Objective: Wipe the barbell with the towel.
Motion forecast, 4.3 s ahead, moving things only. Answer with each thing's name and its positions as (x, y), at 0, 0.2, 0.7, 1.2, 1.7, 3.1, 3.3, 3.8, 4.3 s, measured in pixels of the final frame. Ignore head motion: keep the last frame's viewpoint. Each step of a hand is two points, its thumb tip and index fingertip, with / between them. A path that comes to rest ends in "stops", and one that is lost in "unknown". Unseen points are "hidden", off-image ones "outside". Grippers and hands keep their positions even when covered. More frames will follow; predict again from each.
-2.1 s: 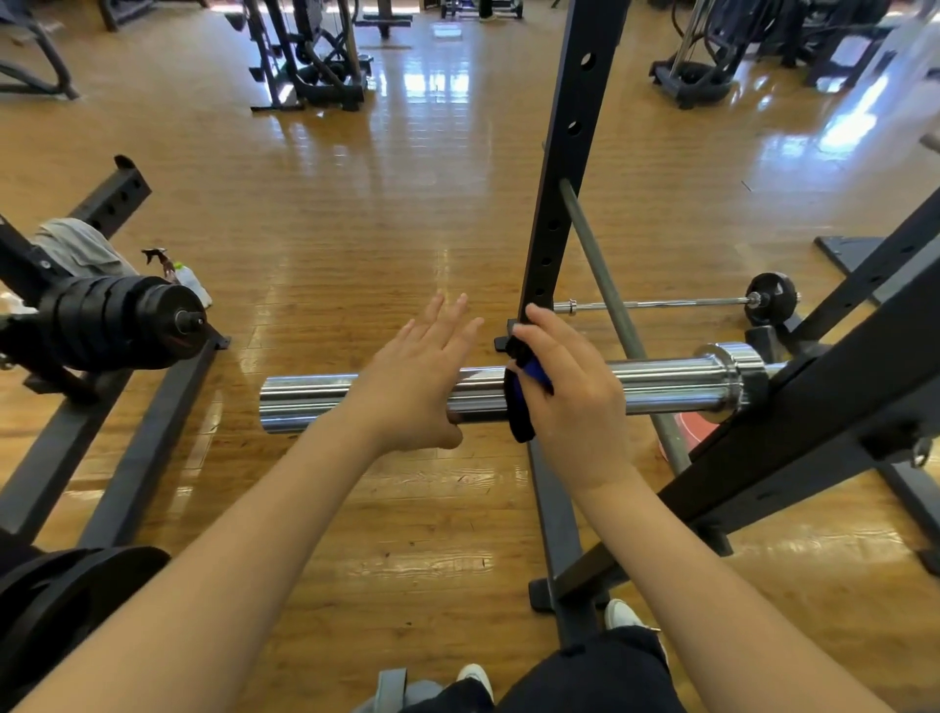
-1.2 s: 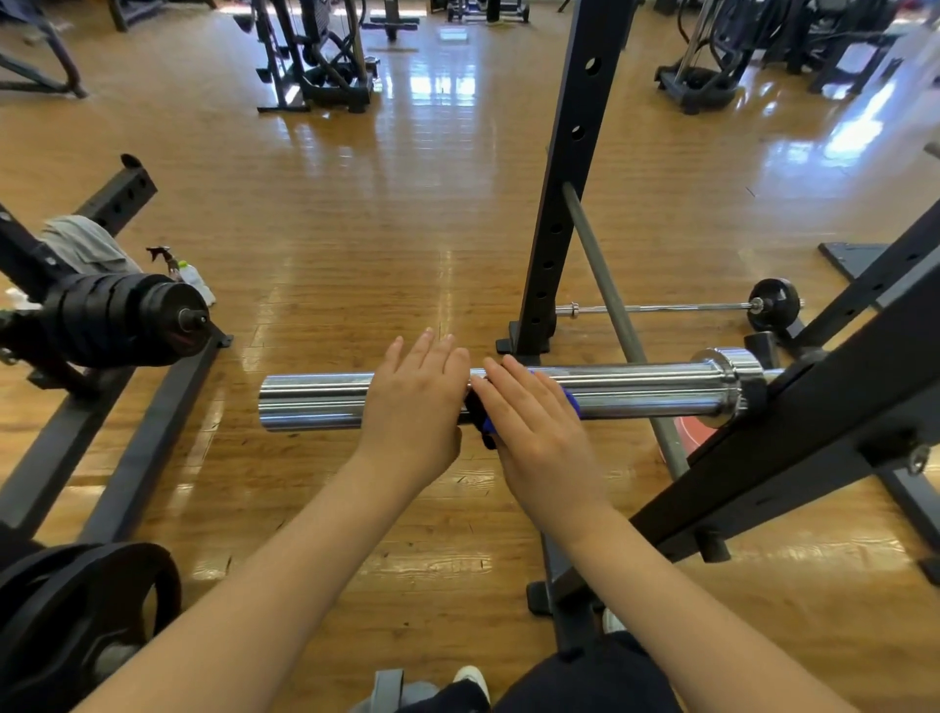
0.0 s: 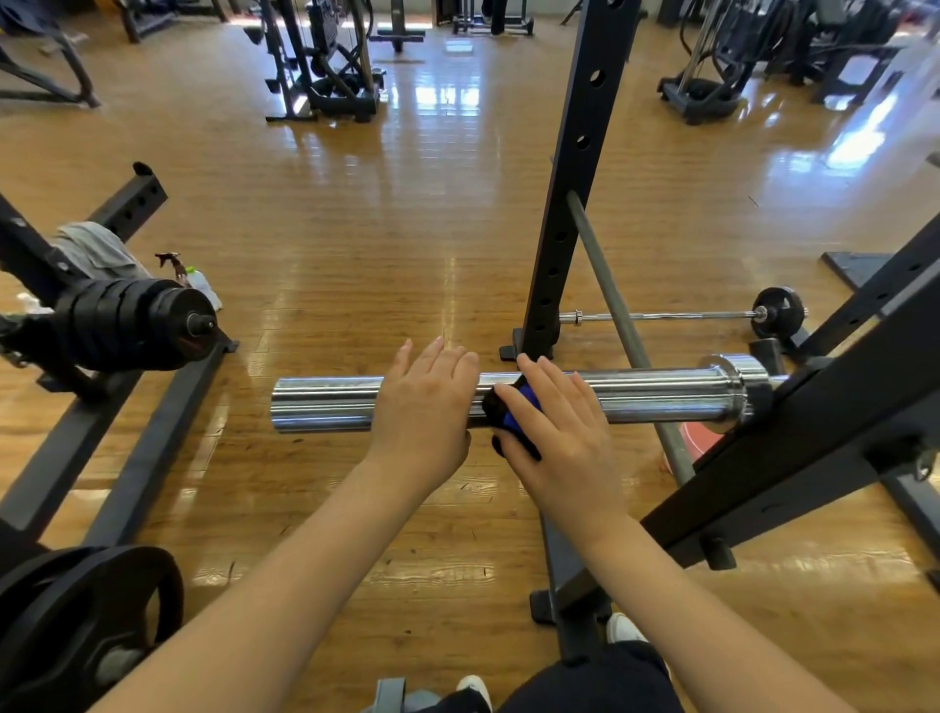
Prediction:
blue and black wiping cloth: (513, 413) (537, 433) (538, 425) (520, 427) (542, 433) (521, 413) (526, 412) (541, 403) (548, 415)
long chrome barbell: (479, 400) (490, 399) (491, 400) (493, 399) (505, 400) (498, 398) (500, 398) (503, 398) (510, 399)
left hand: (449, 447)/(461, 375) (465, 407)/(478, 335) (464, 414)/(482, 331) (461, 409)/(482, 341) (469, 419)/(491, 338) (460, 411)/(486, 332) (456, 422)/(477, 345) (461, 430)/(474, 385) (461, 429)/(474, 358)
right hand: (503, 420)/(503, 374) (544, 426)/(530, 385) (550, 421)/(527, 384) (532, 417)/(509, 380) (556, 419)/(538, 381) (532, 409)/(516, 370) (538, 416)/(526, 370) (552, 398)/(540, 358) (565, 410)/(546, 370)

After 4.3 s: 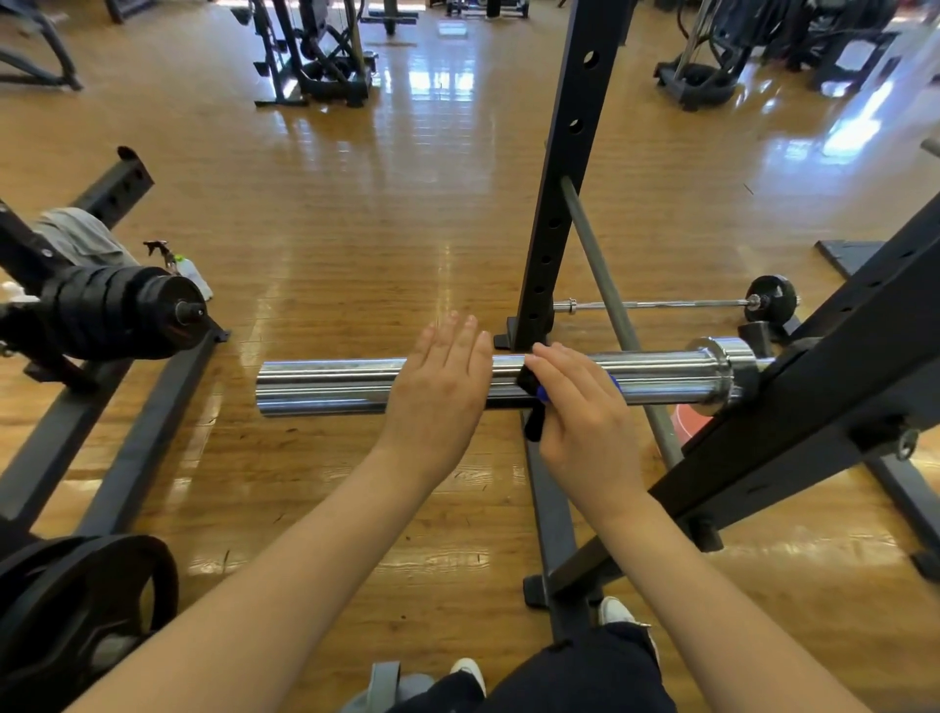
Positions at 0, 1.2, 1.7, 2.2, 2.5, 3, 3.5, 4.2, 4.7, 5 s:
blue and black wiping cloth: (536, 397) (511, 410) (549, 399) (581, 402) (527, 406) (573, 404) (580, 404) (575, 400) (587, 393) (598, 406)
long chrome barbell: (499, 382) (497, 381) (504, 380) (514, 382) (504, 382) (517, 382) (525, 382) (531, 382) stops
left hand: (450, 413)/(463, 341) (462, 400)/(480, 344) (489, 405)/(494, 362) (476, 449)/(473, 354) (479, 438)/(474, 346) (507, 426)/(515, 301) (477, 415)/(501, 342) (500, 411)/(516, 339) (527, 405)/(547, 304) (491, 405)/(505, 338)
right hand: (553, 392)/(535, 353) (528, 400)/(508, 359) (568, 392)/(554, 351) (604, 393)/(586, 353) (537, 402)/(521, 362) (591, 396)/(577, 354) (600, 396)/(587, 355) (588, 391)/(574, 350) (596, 386)/(587, 345) (616, 400)/(598, 360)

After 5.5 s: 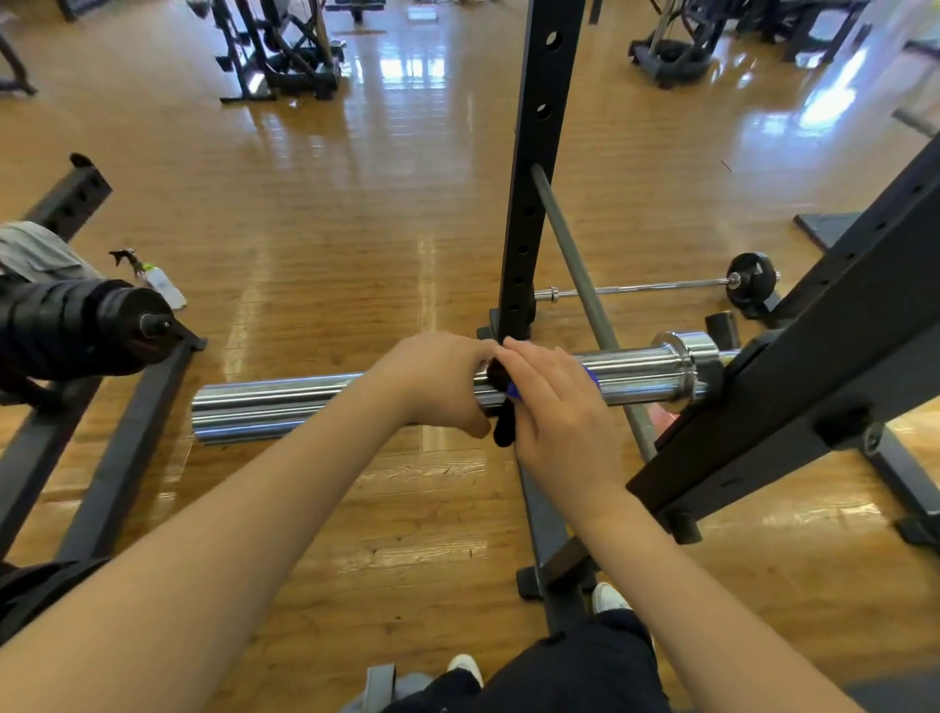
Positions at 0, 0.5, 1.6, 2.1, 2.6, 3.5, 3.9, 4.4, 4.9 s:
blue and black wiping cloth: (505, 394) (566, 393) (512, 405) (585, 396) (586, 402) (535, 412) (615, 395) (592, 401) (547, 410)
long chrome barbell: (482, 387) (504, 387) (485, 388) (509, 385) stops
left hand: (490, 423)/(504, 368) (469, 440)/(484, 343) (487, 425)/(499, 384) (455, 417)/(478, 340) (470, 391)/(495, 325) (477, 385)/(497, 336) (472, 380)/(488, 338) (491, 415)/(501, 370) (463, 407)/(492, 339)
right hand: (517, 387)/(501, 343) (582, 384)/(566, 346) (525, 398)/(514, 352) (602, 389)/(597, 343) (609, 387)/(592, 351) (553, 407)/(535, 364) (639, 386)/(631, 347) (615, 392)/(601, 352) (564, 396)/(550, 357)

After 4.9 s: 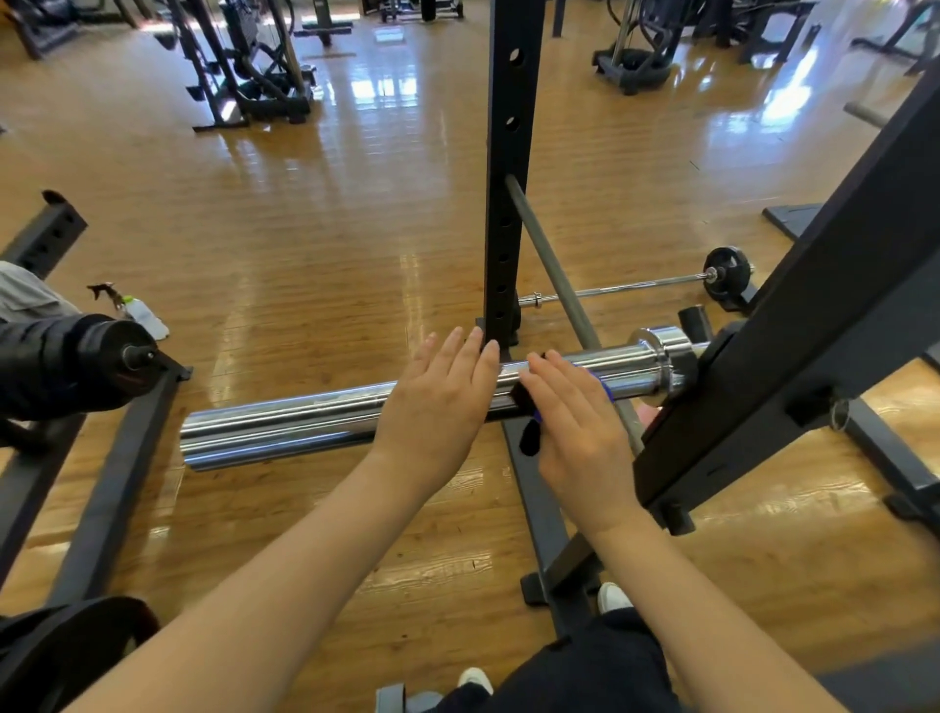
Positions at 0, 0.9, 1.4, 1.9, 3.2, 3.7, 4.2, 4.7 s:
blue and black wiping cloth: (532, 413) (598, 395) (562, 395) (541, 415) (503, 410) (594, 381) (572, 400) (496, 414)
left hand: (451, 416)/(475, 348) (451, 417)/(464, 337) (482, 418)/(484, 365) (484, 394)/(495, 341) (464, 383)/(474, 345) (444, 417)/(464, 354) (458, 426)/(483, 345) (458, 426)/(483, 349)
right hand: (547, 398)/(531, 361) (613, 389)/(602, 351) (578, 390)/(564, 349) (558, 401)/(543, 363) (518, 404)/(504, 361) (607, 378)/(598, 340) (593, 393)/(578, 353) (506, 398)/(493, 367)

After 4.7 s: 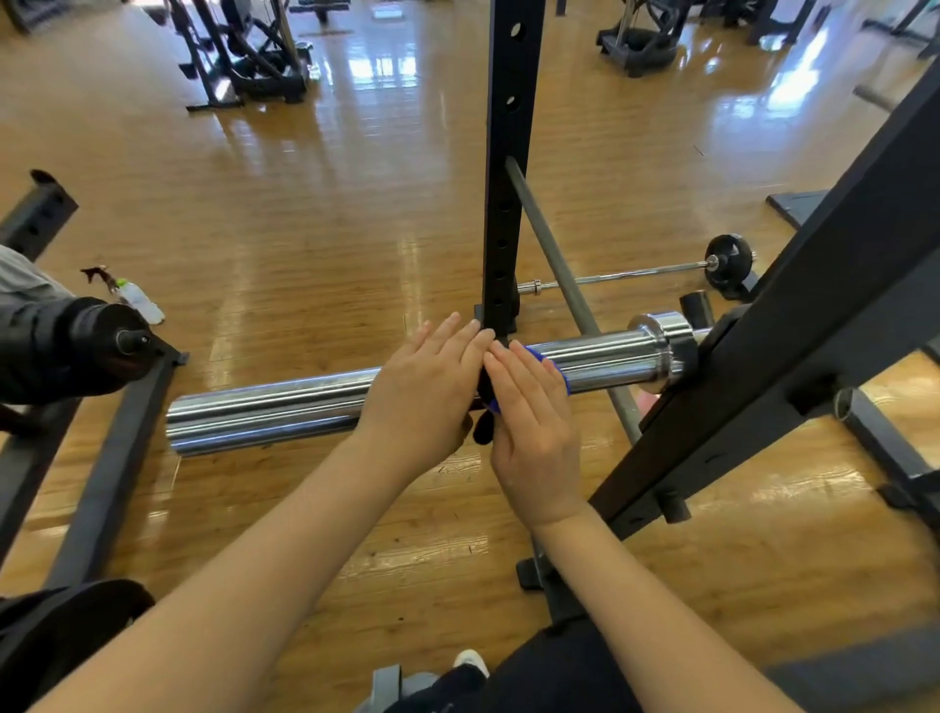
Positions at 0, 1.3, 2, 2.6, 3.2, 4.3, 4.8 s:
blue and black wiping cloth: (491, 400) (623, 341) (626, 359) (624, 353) (624, 330) (652, 372) (660, 388)
long chrome barbell: (479, 382) (521, 376) (541, 370) (545, 367) (551, 368) (545, 368) (555, 368)
left hand: (453, 412)/(479, 333) (478, 401)/(481, 327) (561, 370)/(503, 308) (567, 359)/(505, 290) (575, 405)/(515, 335) (567, 374)/(505, 323) (560, 411)/(510, 349)
right hand: (501, 383)/(488, 352) (638, 320)/(637, 293) (641, 346)/(641, 316) (641, 335)/(641, 309) (635, 307)/(636, 293) (658, 371)/(659, 314) (663, 389)/(663, 337)

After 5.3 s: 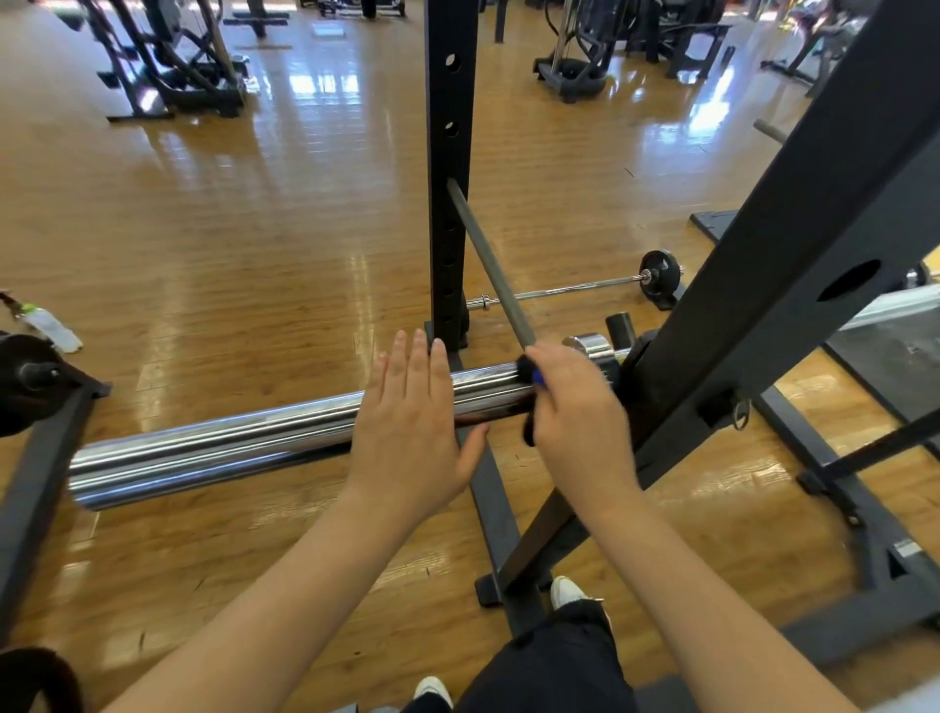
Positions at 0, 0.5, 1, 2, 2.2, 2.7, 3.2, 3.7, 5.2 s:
blue and black wiping cloth: (533, 384) (577, 349) (578, 409) (575, 391) (547, 334) (539, 386) (523, 391) (531, 418) (850, 344)
long chrome barbell: (473, 395) (475, 394) (473, 394) (486, 392) (486, 393) (487, 392) (484, 394) (496, 390) outside
left hand: (483, 414)/(422, 350) (470, 438)/(422, 369) (469, 460)/(423, 376) (444, 444)/(441, 345) (447, 448)/(440, 347) (434, 440)/(437, 353) (436, 436)/(436, 354) (535, 449)/(456, 382) (901, 337)/(851, 277)
right hand: (535, 383)/(525, 353) (587, 354)/(582, 308) (591, 420)/(581, 369) (587, 392)/(577, 346) (565, 338)/(546, 317) (551, 378)/(539, 341) (532, 396)/(520, 354) (547, 422)/(521, 383) (856, 360)/(850, 316)

